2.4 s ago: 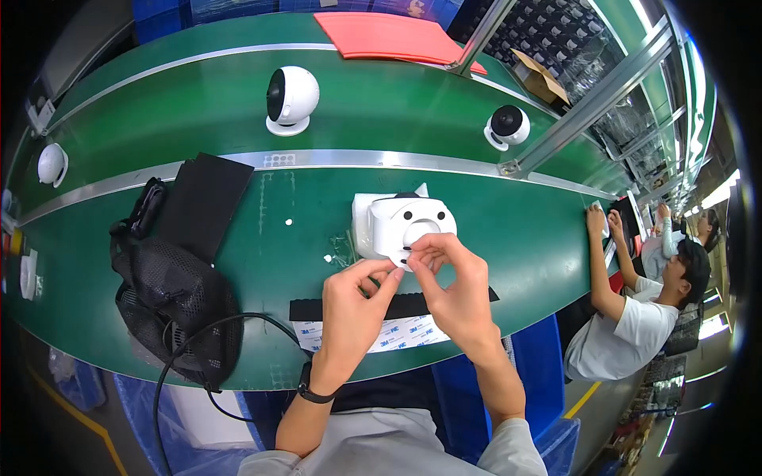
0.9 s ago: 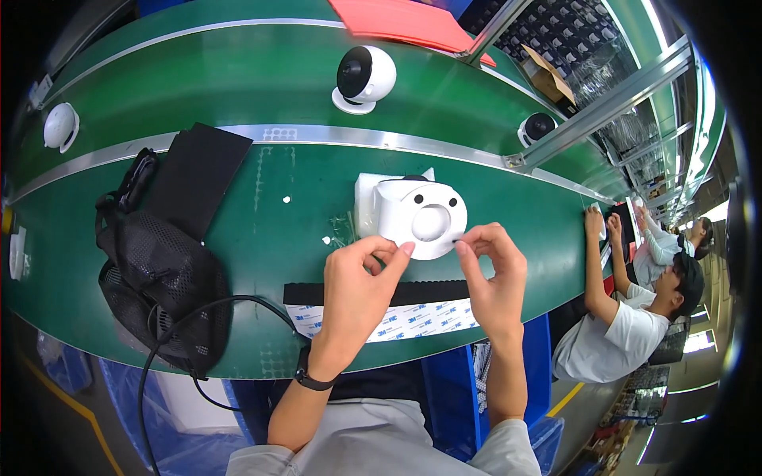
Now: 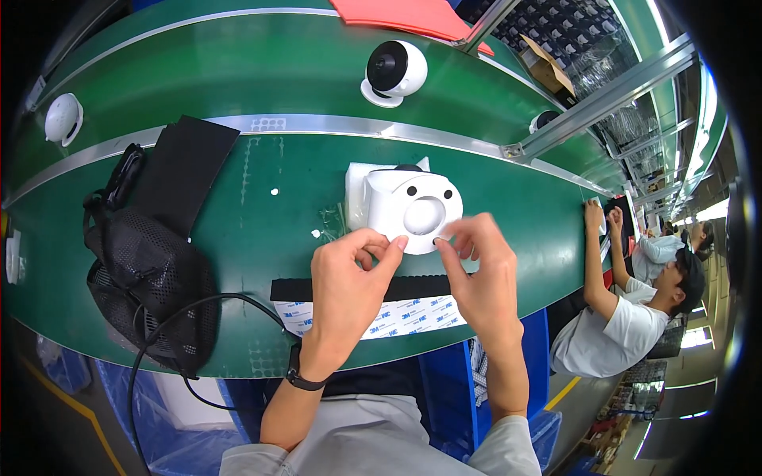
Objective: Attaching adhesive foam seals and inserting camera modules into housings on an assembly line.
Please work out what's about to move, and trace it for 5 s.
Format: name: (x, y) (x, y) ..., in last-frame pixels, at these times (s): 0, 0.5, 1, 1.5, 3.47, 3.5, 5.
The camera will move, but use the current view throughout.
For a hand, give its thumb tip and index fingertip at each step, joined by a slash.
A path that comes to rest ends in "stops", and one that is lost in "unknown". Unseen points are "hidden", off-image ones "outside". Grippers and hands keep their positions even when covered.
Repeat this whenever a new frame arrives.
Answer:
white mini fan with black grille: (411, 207) (414, 197) (329, 113) (364, 48) (570, 119) stops
left hand: (400, 239)/(388, 254) (353, 219)/(372, 230) (313, 215)/(279, 179) (317, 235)/(290, 185) (442, 347)/(443, 298) (441, 347)/(443, 298) (409, 207)/(402, 180)
right hand: (443, 240)/(453, 223) (420, 268)/(438, 252) (353, 186)/(324, 71) (363, 84)/(372, 33) (477, 283)/(474, 273) (476, 284)/(474, 274) (426, 191)/(431, 177)

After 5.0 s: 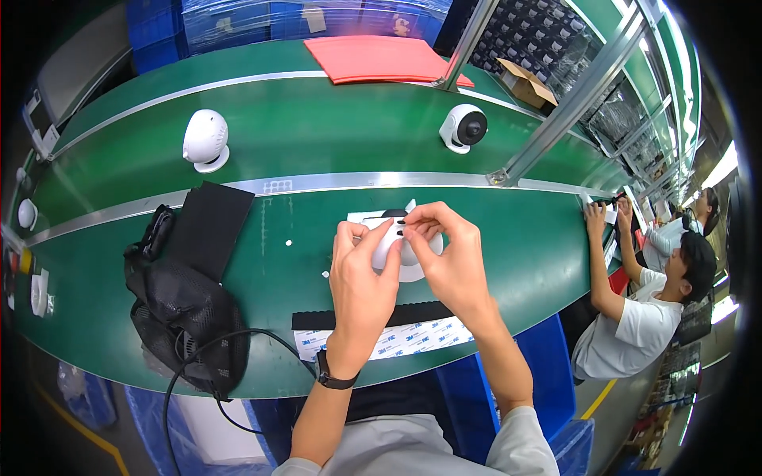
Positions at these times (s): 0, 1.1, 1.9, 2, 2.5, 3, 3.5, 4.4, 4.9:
small black foam pad: (401, 223) (429, 233) stops
small black foam pad: hidden hidden hidden hidden hidden hidden (465, 269) (402, 257) (426, 268)
left hand: (395, 245)/(388, 224) (399, 237)/(389, 234) (400, 237)/(389, 233) (400, 240)/(388, 235) (435, 367)/(433, 325) unknown
right hand: (406, 230)/(409, 218) (435, 232)/(436, 231) (432, 235)/(437, 224) (428, 229)/(434, 222) (449, 311)/(447, 299) (460, 302)/(462, 296) (462, 277)/(465, 269) (402, 273)/(409, 254) (429, 269)/(433, 266)

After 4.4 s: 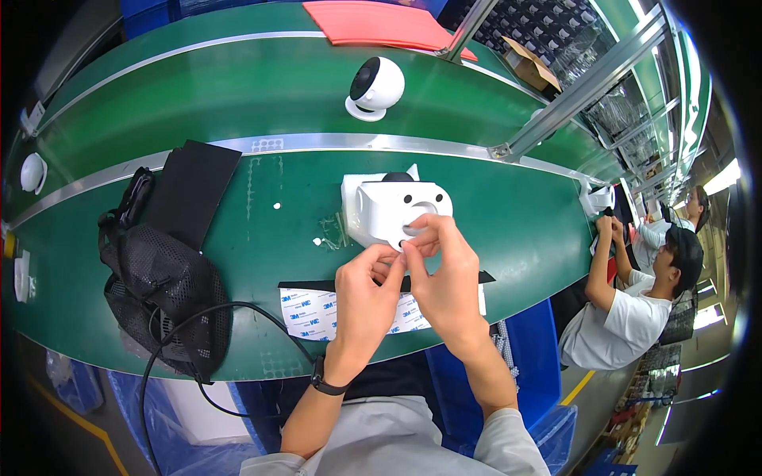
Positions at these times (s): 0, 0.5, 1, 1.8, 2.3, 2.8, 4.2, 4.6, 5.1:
white mini fan with black grille: (402, 212) (402, 212) (402, 212) (380, 217) (336, 109) (368, 97) (526, 91) stops
small black foam pad: (407, 227) (431, 242) (429, 242) hidden hidden hidden hidden hidden hidden
left hand: (404, 254)/(400, 258) (401, 243)/(395, 258) (400, 244)/(394, 259) (357, 253)/(349, 247) (310, 206)/(267, 163) (349, 212)/(332, 169) (494, 265)/(492, 206) (489, 333)/(480, 297) (422, 316)/(424, 267)
right hand: (407, 245)/(416, 224) (435, 242)/(439, 239) (434, 241)/(444, 224) (430, 267)/(455, 201) (353, 139)/(345, 57) (376, 118)/(368, 69) (482, 276)/(480, 164) (450, 292)/(423, 198) (443, 397)/(405, 314)

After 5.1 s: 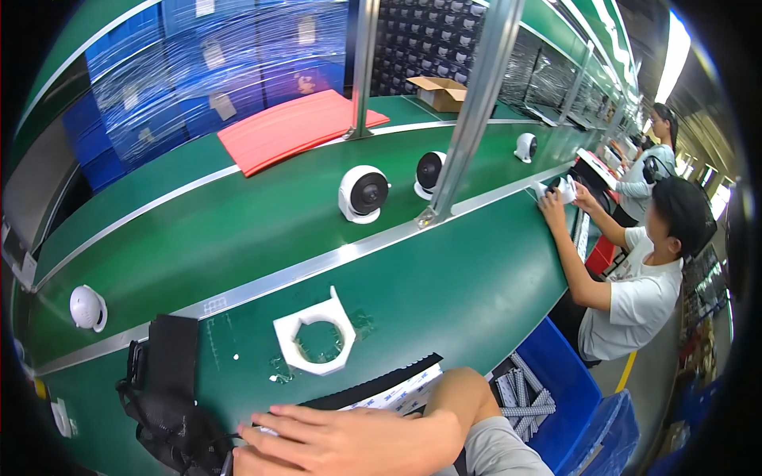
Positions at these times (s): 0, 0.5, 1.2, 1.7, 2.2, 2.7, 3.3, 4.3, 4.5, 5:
white mini fan with black grille: (87, 308) (87, 308) (87, 308) (87, 308) (87, 308) (87, 308) (87, 308) (167, 262) (188, 248) (287, 311)
left hand: (352, 425)/(347, 383) (350, 378)/(320, 351) (260, 429)/(221, 437) outside outside outside outside outside/(310, 429) (330, 453)/(260, 380) (273, 340)/(244, 280)
right hand: outside/(246, 457) outside outside outside outside outside outside (173, 282)/(161, 232) (181, 252)/(204, 209) (322, 272)/(291, 279)

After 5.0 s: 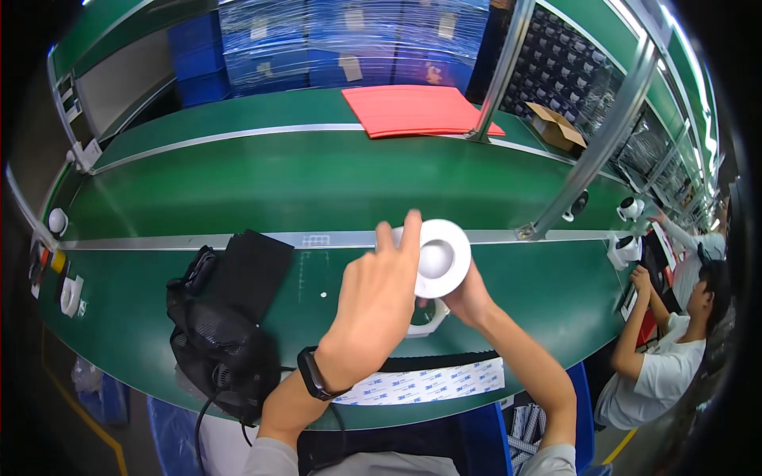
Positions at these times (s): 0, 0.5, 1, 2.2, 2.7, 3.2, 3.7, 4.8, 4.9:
white mini fan with black grille: (429, 259) (435, 298) (426, 306) stops
small black foam pad: hidden hidden hidden hidden (479, 319) (419, 304) (412, 299) (437, 300) (435, 300)
left hand: (401, 283)/(405, 218) (412, 317)/(428, 287) (402, 329)/(415, 292) (454, 399)/(464, 371) (466, 413)/(457, 393) (397, 308)/(395, 297) (398, 307)/(400, 298) (407, 306)/(400, 303) (409, 304)/(401, 302)
right hand: (455, 239)/(417, 238) (448, 299)/(446, 279) (427, 332)/(442, 280) (469, 356)/(470, 351) (482, 325)/(487, 316) (425, 312)/(431, 302) (421, 308)/(428, 299) (449, 303)/(454, 299) (448, 303)/(454, 299)

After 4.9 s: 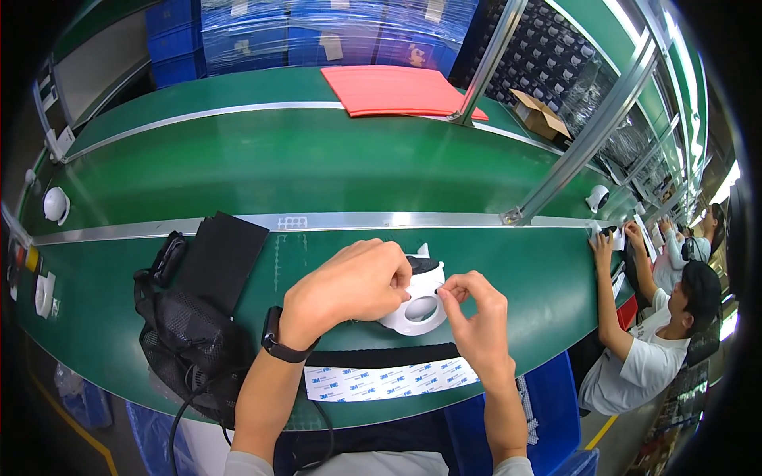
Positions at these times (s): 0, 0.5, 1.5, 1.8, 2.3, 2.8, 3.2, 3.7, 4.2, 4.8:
small black foam pad: hidden hidden hidden hidden (457, 335) (415, 326) (412, 327) stops
right hand: (441, 291)/(447, 287) (435, 289)/(440, 291) (449, 348)/(450, 343) (450, 345)/(451, 343) (455, 335)/(461, 332) (418, 328)/(425, 322) (415, 327)/(423, 319) (414, 330)/(419, 324) stops

